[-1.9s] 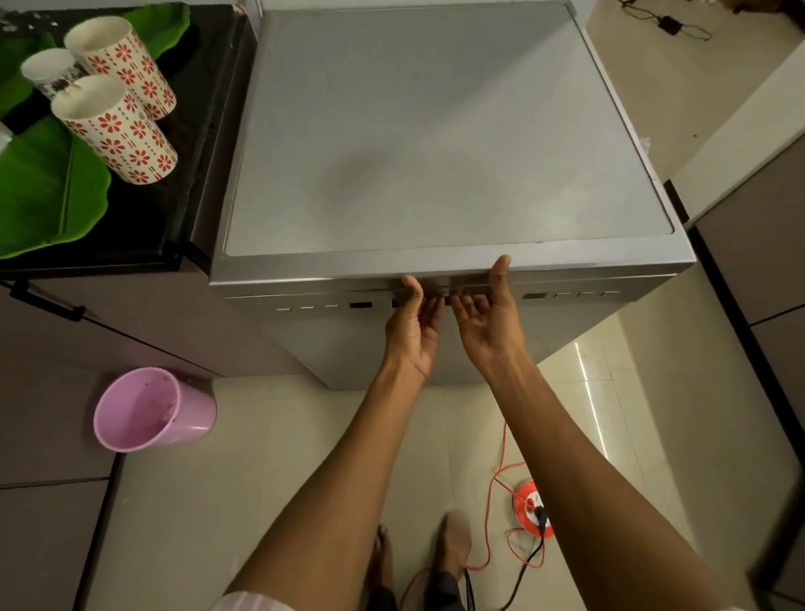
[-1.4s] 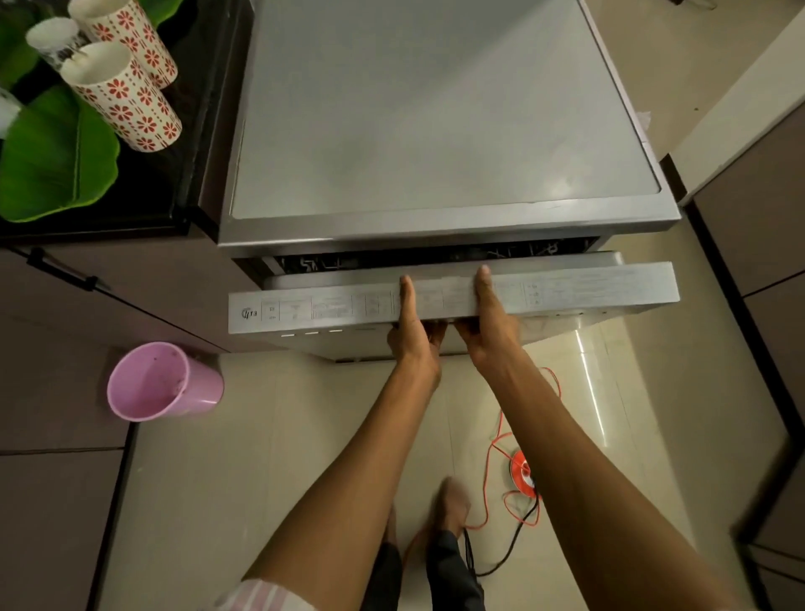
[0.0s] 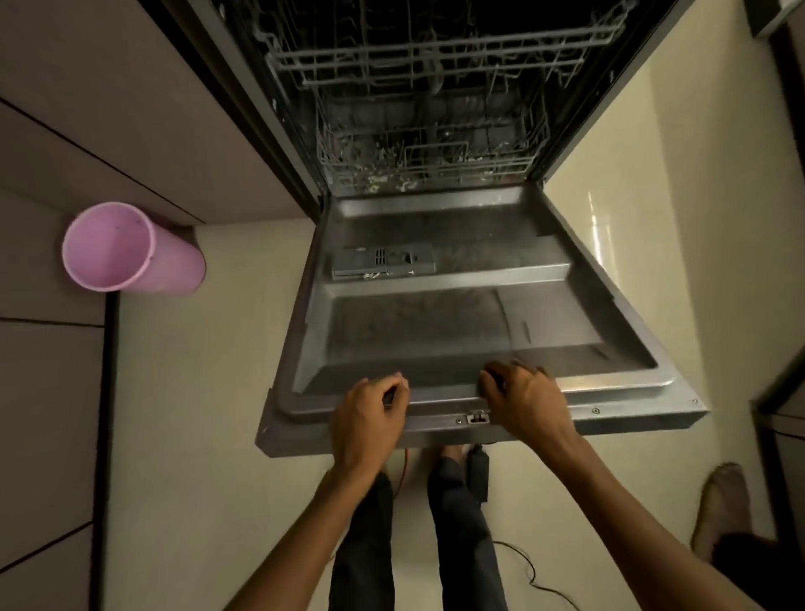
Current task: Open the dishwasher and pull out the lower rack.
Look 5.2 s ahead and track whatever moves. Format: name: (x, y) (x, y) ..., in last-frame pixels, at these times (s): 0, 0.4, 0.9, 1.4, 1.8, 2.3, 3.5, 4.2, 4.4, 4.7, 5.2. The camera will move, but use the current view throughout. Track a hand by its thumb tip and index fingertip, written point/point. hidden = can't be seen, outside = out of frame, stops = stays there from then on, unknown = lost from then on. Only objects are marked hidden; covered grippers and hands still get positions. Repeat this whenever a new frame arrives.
silver dishwasher door: (459, 296) (447, 309) (443, 316) stops
lower wire dishwasher rack: (431, 141) (431, 141) (431, 141) (431, 141) (431, 141) (431, 141) (430, 143) (431, 180) (432, 188) (433, 208) (438, 249)
left hand: (404, 382)/(404, 382) (412, 426)/(412, 416) (411, 435)/(411, 418) (411, 435)/(414, 409) (410, 419)/(413, 399) (412, 292)/(411, 266) (420, 202)/(422, 164) (423, 250)/(423, 219) (425, 272)/(425, 241) (427, 310)/(430, 280) (432, 349)/(435, 337)
right hand: (479, 373)/(481, 383) (475, 416)/(475, 390) (457, 425)/(468, 402) (452, 429)/(460, 401) (453, 427)/(455, 399) (435, 287)/(436, 282) (431, 171)/(433, 178) (437, 226)/(436, 232) (438, 251)/(439, 258) (442, 289)/(441, 298) (446, 348)/(445, 345)

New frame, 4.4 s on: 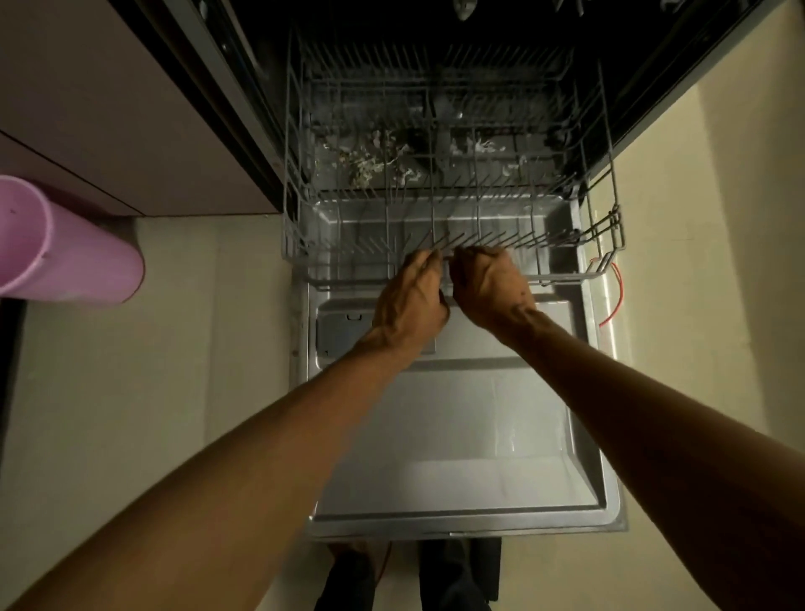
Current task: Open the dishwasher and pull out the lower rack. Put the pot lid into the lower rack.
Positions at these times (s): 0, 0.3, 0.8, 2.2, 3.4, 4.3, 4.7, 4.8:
lower wire dishwasher rack: (447, 170) (447, 198) (451, 260) (463, 265) stops
left hand: (434, 293)/(435, 246) (435, 351)/(441, 304) (443, 417)/(447, 395) (463, 594)/(413, 462) unknown
right hand: (454, 261)/(454, 272) (460, 321)/(458, 334) (464, 413)/(460, 405) (523, 562)/(527, 453) unknown

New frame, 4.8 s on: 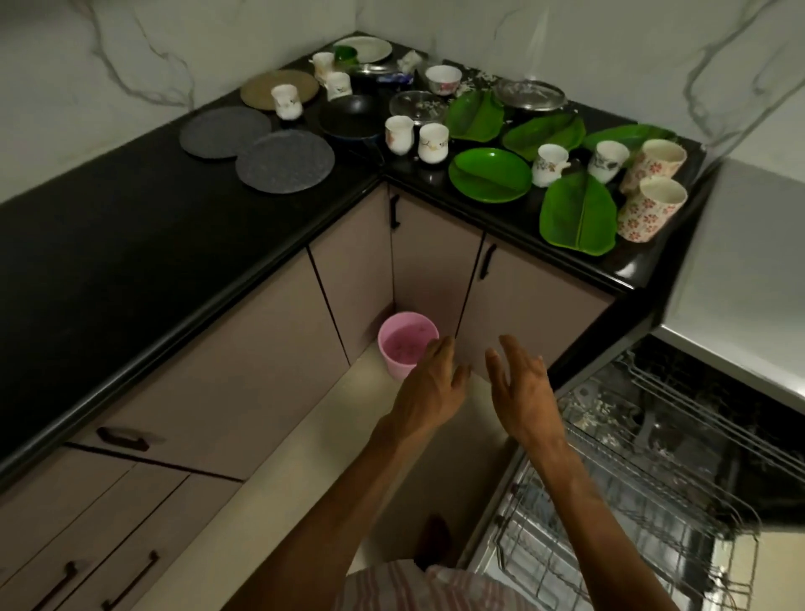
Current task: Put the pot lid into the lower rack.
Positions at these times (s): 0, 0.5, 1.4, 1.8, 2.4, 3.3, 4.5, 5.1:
small glass pot lid with black knob: (418, 106) (418, 106) (418, 106) (418, 106) (418, 106) (418, 100) (544, 89) (576, 86)
larger glass pot lid with black knob: (530, 94) (530, 94) (530, 94) (530, 94) (530, 94) (530, 94) (529, 92) (536, 28)
left hand: (467, 367)/(454, 342) (455, 297)/(445, 281) (425, 191)/(418, 178) (446, 165)/(440, 157) (443, 122)/(440, 113) (417, 76)/(420, 75) (521, 118)/(537, 98) (535, 43)/(526, 60)

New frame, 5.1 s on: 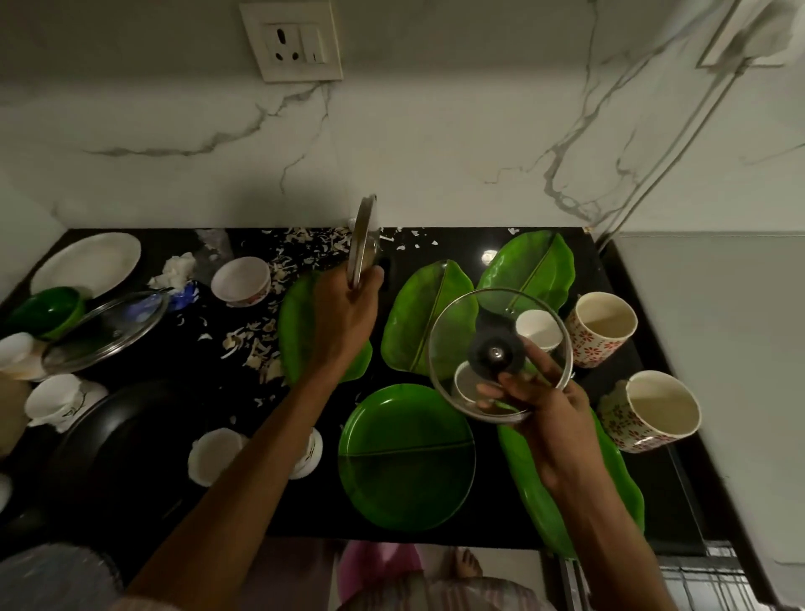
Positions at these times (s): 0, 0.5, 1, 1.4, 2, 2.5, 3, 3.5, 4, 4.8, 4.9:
small glass pot lid with black knob: (499, 355) (536, 383) (542, 491) outside outside outside hidden hidden outside outside outside
larger glass pot lid with black knob: (364, 242) (390, 354) (370, 490) outside outside outside hidden hidden outside outside outside
left hand: (376, 269)/(374, 292) (403, 355)/(392, 321) (380, 487)/(380, 455) outside outside outside outside outside outside outside outside
right hand: (501, 385)/(509, 339) (540, 411)/(540, 358) (544, 518)/(550, 451) outside outside outside outside unknown

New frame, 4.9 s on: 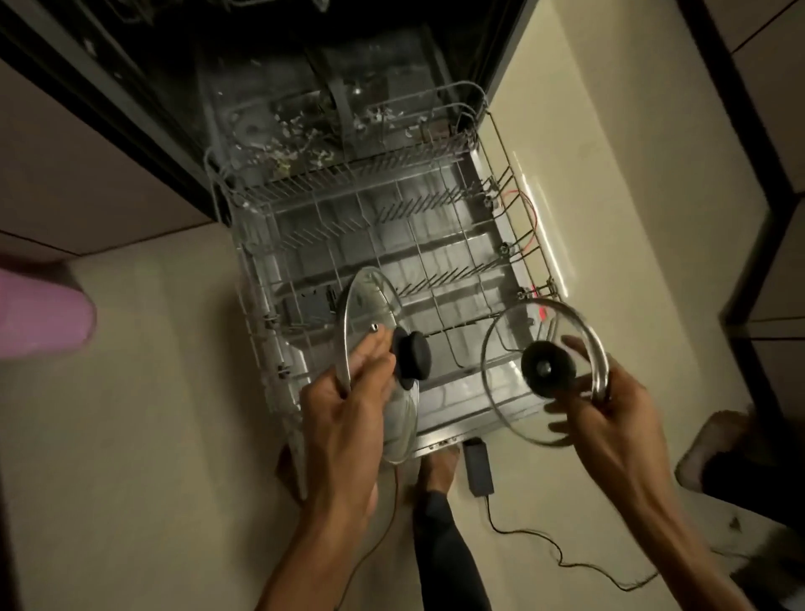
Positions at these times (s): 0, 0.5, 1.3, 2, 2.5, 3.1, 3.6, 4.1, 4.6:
small glass pot lid with black knob: (543, 370) (567, 305) (541, 295) (530, 278) (525, 272) stops
larger glass pot lid with black knob: (380, 362) (404, 341) (408, 331) (409, 336) (416, 333) (449, 333) (590, 292) (544, 292) (517, 287)
left hand: (387, 357)/(388, 324) (413, 335)/(412, 308) (418, 324)/(415, 297) (418, 329)/(417, 302) (427, 325)/(426, 298) (471, 326)/(474, 302) (624, 322)/(620, 298) (587, 336)/(578, 314) (564, 317)/(548, 299)
right hand: (560, 385)/(556, 345) (577, 303)/(584, 285) (546, 283)/(550, 275) (534, 250)/(533, 242) (524, 247)/(527, 243) (535, 288)/(553, 262) (585, 275)/(593, 280) (547, 280)/(549, 274) (521, 278)/(520, 263)

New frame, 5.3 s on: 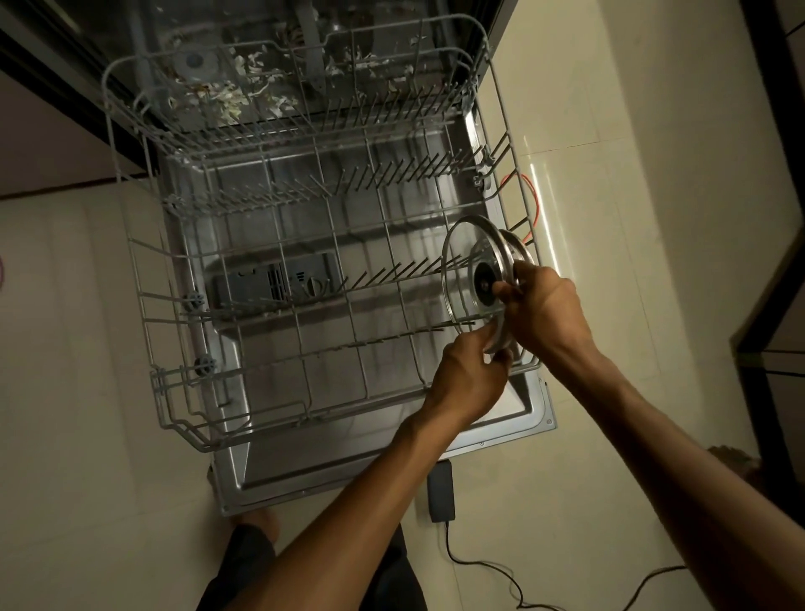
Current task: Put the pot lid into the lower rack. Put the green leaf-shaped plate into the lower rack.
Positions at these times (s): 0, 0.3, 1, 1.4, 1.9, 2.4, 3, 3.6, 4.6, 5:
left hand: (505, 345)/(512, 323) (464, 340)/(448, 291) (238, 387)/(165, 259) unknown
right hand: (499, 282)/(495, 276) (482, 307)/(505, 270) (167, 330)/(270, 236) unknown

